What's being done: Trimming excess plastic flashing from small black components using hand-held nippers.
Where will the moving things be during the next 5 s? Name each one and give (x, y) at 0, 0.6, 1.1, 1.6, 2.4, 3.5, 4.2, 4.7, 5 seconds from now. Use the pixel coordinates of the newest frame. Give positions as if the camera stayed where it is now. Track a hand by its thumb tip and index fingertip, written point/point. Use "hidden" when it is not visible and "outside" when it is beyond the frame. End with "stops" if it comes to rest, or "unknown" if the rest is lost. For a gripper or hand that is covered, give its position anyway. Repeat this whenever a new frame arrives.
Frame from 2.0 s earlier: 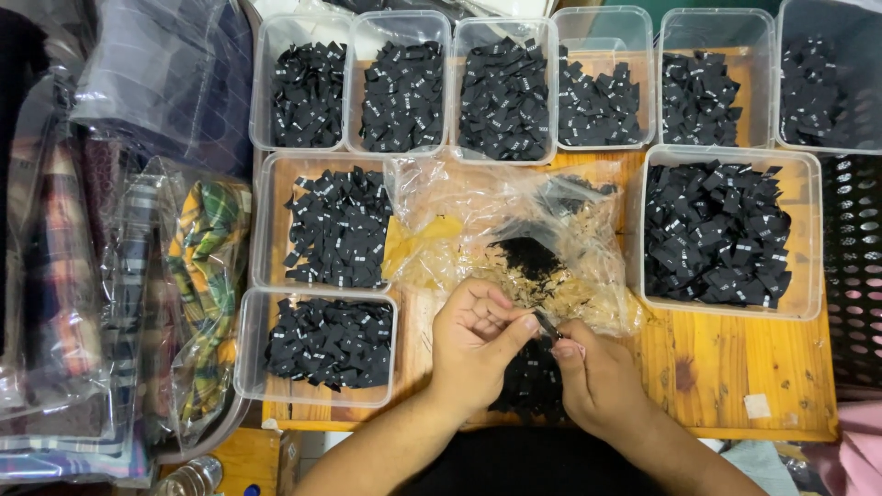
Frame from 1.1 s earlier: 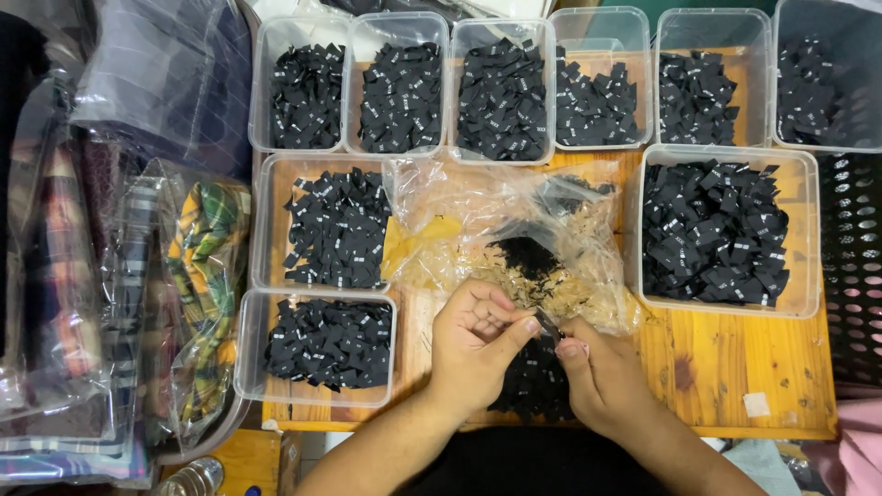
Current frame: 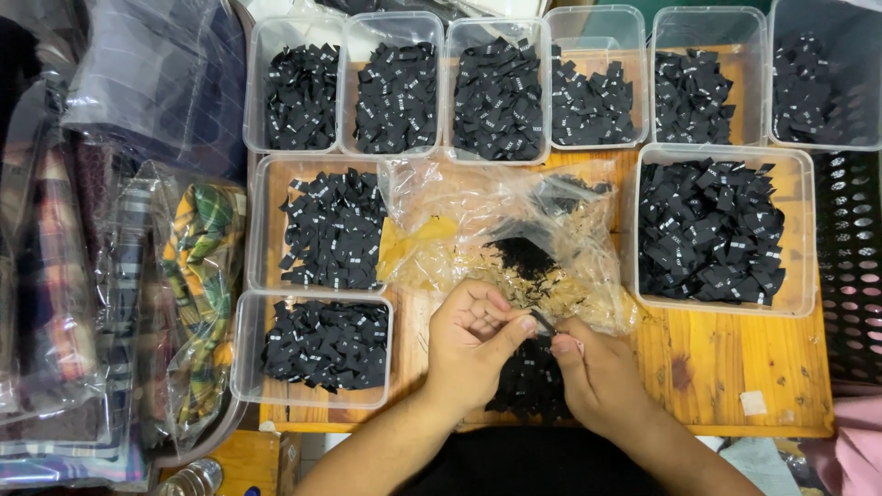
thread nippers with pink-wrapped handle: (557, 335) (583, 336) (588, 342) (616, 365) (619, 377) (656, 355) (650, 353) stops
small black tag: (533, 316) (530, 299) (533, 293) (526, 312) hidden hidden hidden hidden hidden
left hand: (532, 321)/(507, 309) (503, 309)/(511, 290) (502, 315)/(515, 288) (514, 324)/(510, 303) (462, 122)/(474, 90) (498, 357)/(500, 356) (500, 358)/(520, 347) (513, 372)/(519, 372) (528, 380)/(529, 383)
right hand: (561, 341)/(560, 357) (590, 336)/(577, 365) (595, 342)/(579, 370) (635, 367)/(598, 382) (637, 380)/(603, 384) (681, 356)/(633, 366) (672, 354)/(627, 364) (667, 353)/(627, 363) (665, 357)/(624, 367)

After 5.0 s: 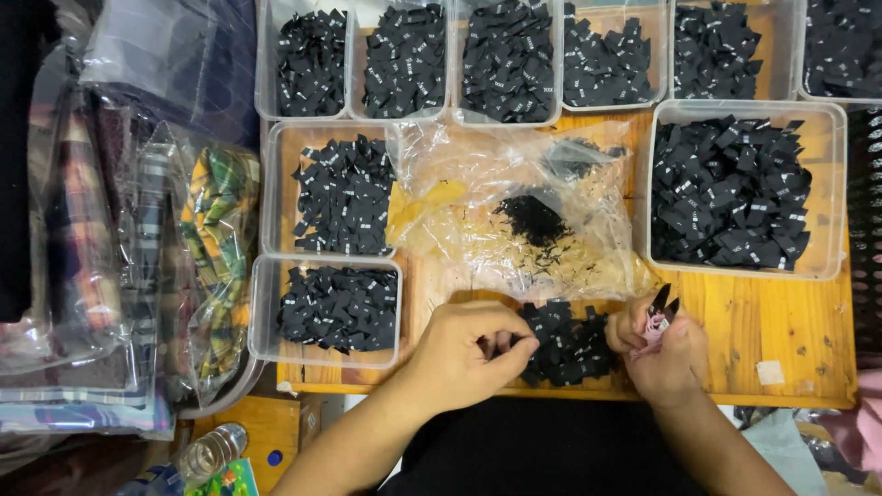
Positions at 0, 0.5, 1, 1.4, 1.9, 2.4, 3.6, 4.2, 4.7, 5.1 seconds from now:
thread nippers with pink-wrapped handle: (657, 321) (595, 328) (611, 298) (612, 293) (583, 308) (574, 305) (568, 300) stops
small black tag: (513, 340) (540, 356) (558, 319) (558, 303) (551, 279) stops
left hand: (533, 341)/(535, 345) (548, 361)/(536, 350) (534, 339)/(552, 316) (566, 316)/(567, 293) (547, 285)/(550, 277) (542, 280)/(548, 279) (543, 277)/(546, 278) (541, 276)/(545, 279) (542, 279)/(549, 276) (544, 279)/(548, 283)
right hand: (676, 321)/(634, 332) (572, 347)/(563, 341) (574, 318)/(573, 323) (573, 305)/(569, 315) (594, 313)/(571, 335) (579, 314)/(570, 331) (572, 307)/(566, 312) stops

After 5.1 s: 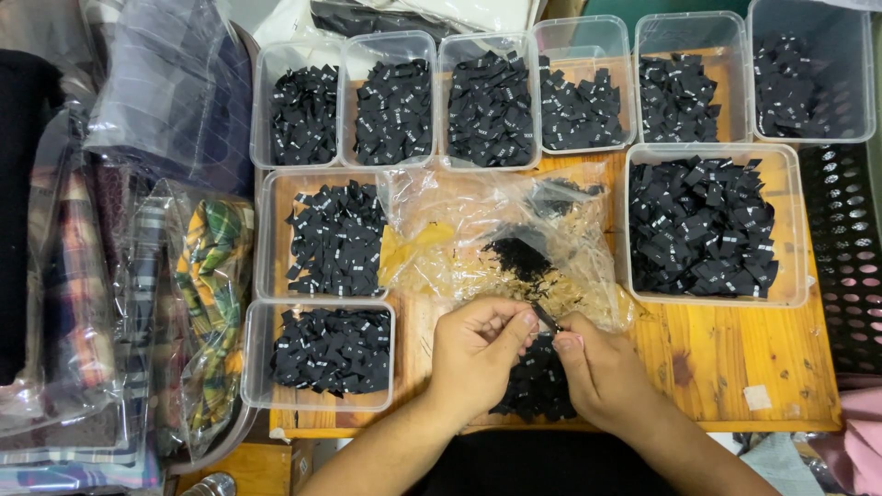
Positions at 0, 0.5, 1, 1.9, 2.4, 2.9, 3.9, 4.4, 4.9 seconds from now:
thread nippers with pink-wrapped handle: (558, 332) (558, 328) (579, 327) (561, 332) (565, 331) (564, 333) (582, 329) stops
left hand: (532, 316)/(536, 319) (532, 313)/(537, 312) (512, 306)/(533, 294) (532, 317)/(535, 319) (535, 318)/(539, 318) (534, 321)/(536, 322) (515, 316)/(520, 310) (521, 310)/(530, 296) (525, 313)/(532, 305)
right hand: (563, 338)/(559, 351) (565, 331)/(561, 351) (585, 328)/(569, 355) (565, 341)/(561, 347) (571, 338)/(564, 351) (567, 340)/(565, 352) (590, 331)/(574, 351) stops

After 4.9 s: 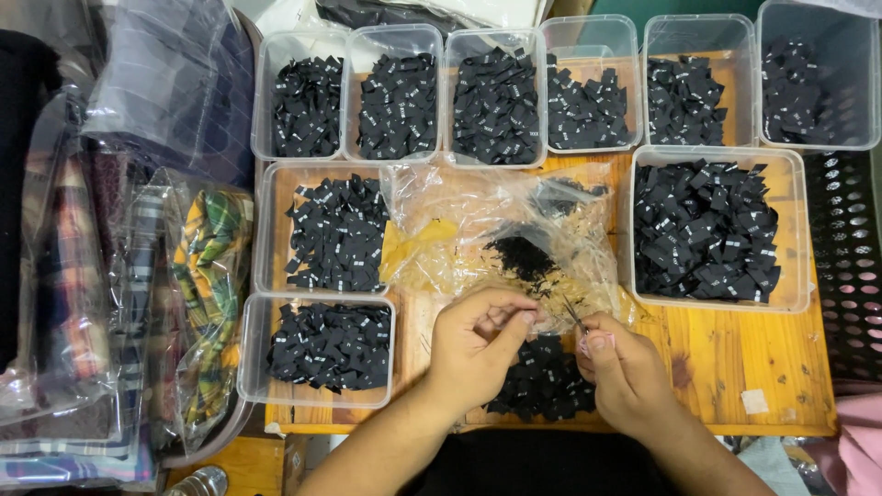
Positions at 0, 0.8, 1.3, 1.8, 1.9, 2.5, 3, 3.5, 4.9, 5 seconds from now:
thread nippers with pink-wrapped handle: (584, 331) (571, 334) (565, 336) (559, 334) (559, 334) (561, 334) (561, 335) (563, 337) (585, 334) (585, 336)
small black tag: (533, 311) (537, 305) (533, 308) (533, 312) (533, 312) (534, 312) (534, 316) (535, 319) (533, 328) (532, 331)
left hand: (529, 313)/(536, 305) (530, 312)/(541, 297) (531, 315)/(535, 317) (531, 319)/(536, 317) (531, 318)/(536, 319) (533, 319)/(536, 322) (533, 321)/(537, 322) (536, 325)/(540, 322) (524, 322)/(531, 327) (525, 323)/(530, 329)
right hand: (593, 334)/(574, 352) (576, 341)/(568, 354) (565, 344)/(562, 351) (562, 344)/(558, 346) (562, 344)/(558, 345) (563, 345)/(560, 342) (563, 347)/(560, 347) (564, 349)/(565, 352) (592, 338)/(576, 351) (593, 338)/(578, 354)

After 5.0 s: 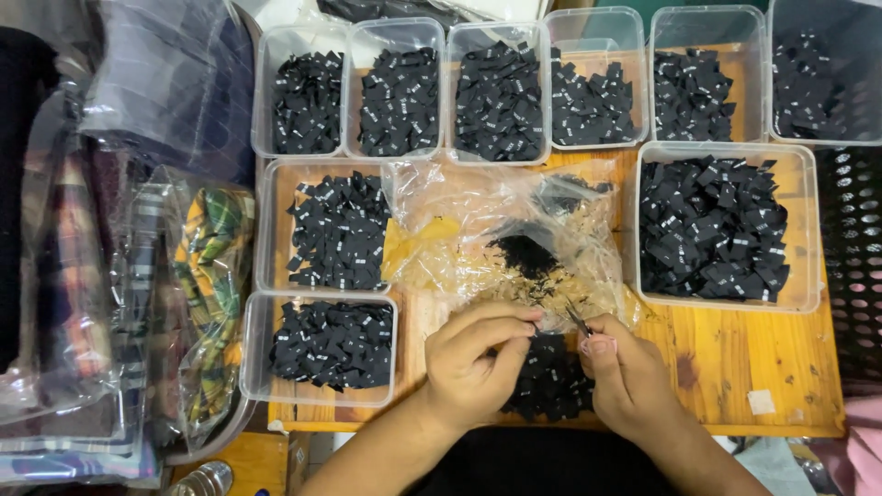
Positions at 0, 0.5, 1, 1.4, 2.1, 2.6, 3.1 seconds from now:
thread nippers with pink-wrapped handle: (588, 335) (587, 340) (588, 337) (569, 339) (565, 336) stops
small black tag: (535, 331) (546, 330) (539, 310) stops
left hand: (528, 323)/(533, 329) (544, 327)/(539, 325) (536, 318)/(534, 301) (536, 318)/(539, 314) stops
right hand: (596, 338)/(581, 353) (603, 340)/(572, 360) (600, 340)/(572, 361) (576, 345)/(558, 352) (566, 345)/(558, 342) stops

